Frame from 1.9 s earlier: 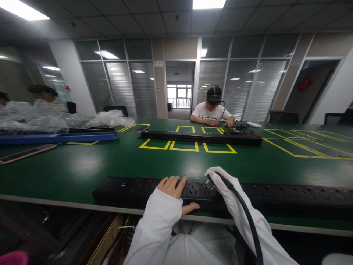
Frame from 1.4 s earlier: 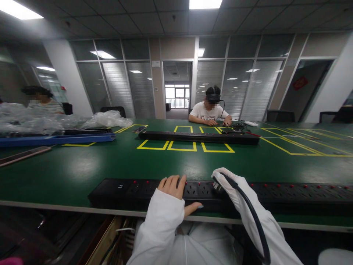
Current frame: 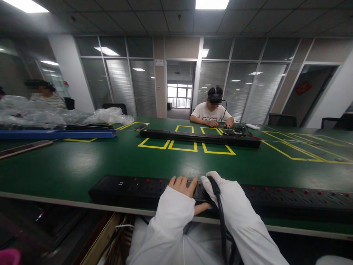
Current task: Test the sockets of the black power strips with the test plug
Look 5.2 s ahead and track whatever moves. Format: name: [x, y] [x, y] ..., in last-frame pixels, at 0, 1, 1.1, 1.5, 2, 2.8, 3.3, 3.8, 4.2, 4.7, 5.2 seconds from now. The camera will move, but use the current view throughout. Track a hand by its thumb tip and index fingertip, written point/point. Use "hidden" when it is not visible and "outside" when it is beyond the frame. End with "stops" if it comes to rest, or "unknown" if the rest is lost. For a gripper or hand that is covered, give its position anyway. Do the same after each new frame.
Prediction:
black test plug with cable: [213, 184] [208, 187] [208, 187] [207, 187] [206, 191] [206, 190] [205, 190] [204, 190] [203, 191] stops
left hand: [209, 207]/[196, 177] [208, 206]/[196, 178] [208, 206]/[196, 178] [207, 206]/[196, 178] [206, 205]/[196, 178] [205, 205]/[196, 177] [204, 205]/[196, 178] [200, 203]/[195, 179] [201, 204]/[194, 179] [190, 198]/[192, 179] [197, 203]/[192, 179]

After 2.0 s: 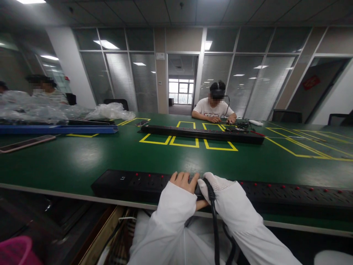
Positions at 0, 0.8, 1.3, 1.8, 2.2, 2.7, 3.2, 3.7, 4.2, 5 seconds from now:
black test plug with cable: [208, 186] [207, 186] [206, 186] [205, 186] [204, 186] [202, 186] stops
left hand: [207, 201]/[198, 173] [206, 200]/[198, 173] [205, 200]/[197, 173] [202, 198]/[196, 175] [202, 199]/[195, 175] [192, 194]/[193, 174] [198, 198]/[193, 175] stops

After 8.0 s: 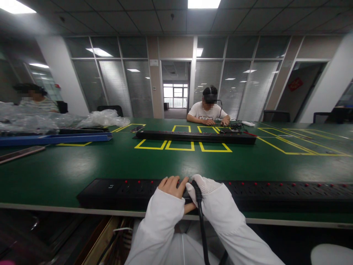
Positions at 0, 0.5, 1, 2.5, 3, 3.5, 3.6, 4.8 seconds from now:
black test plug with cable: [196, 188] [196, 188] [196, 188] [196, 188] [199, 186] [204, 180] [205, 181] [213, 182]
left hand: [193, 201]/[188, 177] [194, 202]/[188, 177] [194, 201]/[188, 177] [194, 201]/[188, 178] [195, 201]/[187, 178] [198, 202]/[187, 178] [198, 202]/[187, 177] [214, 206]/[198, 175]
right hand: [189, 189]/[195, 180] [190, 189]/[195, 180] [189, 189]/[195, 180] [192, 182]/[194, 181] [194, 181]/[194, 180] [199, 175]/[197, 175] [201, 175]/[200, 174] [208, 177]/[210, 177]

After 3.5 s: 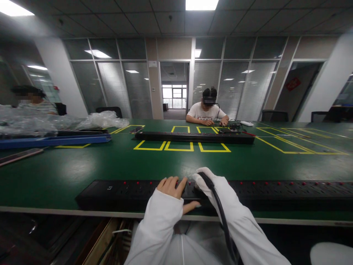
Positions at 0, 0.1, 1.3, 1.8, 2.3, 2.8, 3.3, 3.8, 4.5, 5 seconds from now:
black test plug with cable: [203, 180] [204, 181] [212, 182] [208, 187] [204, 189] [188, 190] stops
long black power strip: [229, 195] [228, 196] [228, 195] [230, 196] [225, 196] [208, 195] stops
left hand: [197, 202]/[186, 178] [197, 202]/[186, 178] [213, 206]/[197, 175] [211, 203]/[198, 179] [205, 200]/[195, 179] [186, 199]/[183, 178] stops
right hand: [198, 175]/[196, 175] [199, 175]/[199, 175] [206, 177]/[209, 178] [200, 188]/[205, 181] [196, 190]/[201, 182] [182, 190]/[188, 181] stops

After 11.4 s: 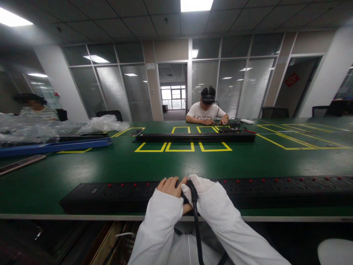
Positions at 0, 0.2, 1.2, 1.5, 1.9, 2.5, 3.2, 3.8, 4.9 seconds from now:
black test plug with cable: [191, 188] [191, 188] [192, 188] [192, 188] [192, 188] [191, 188] [191, 188] [193, 185] [210, 181]

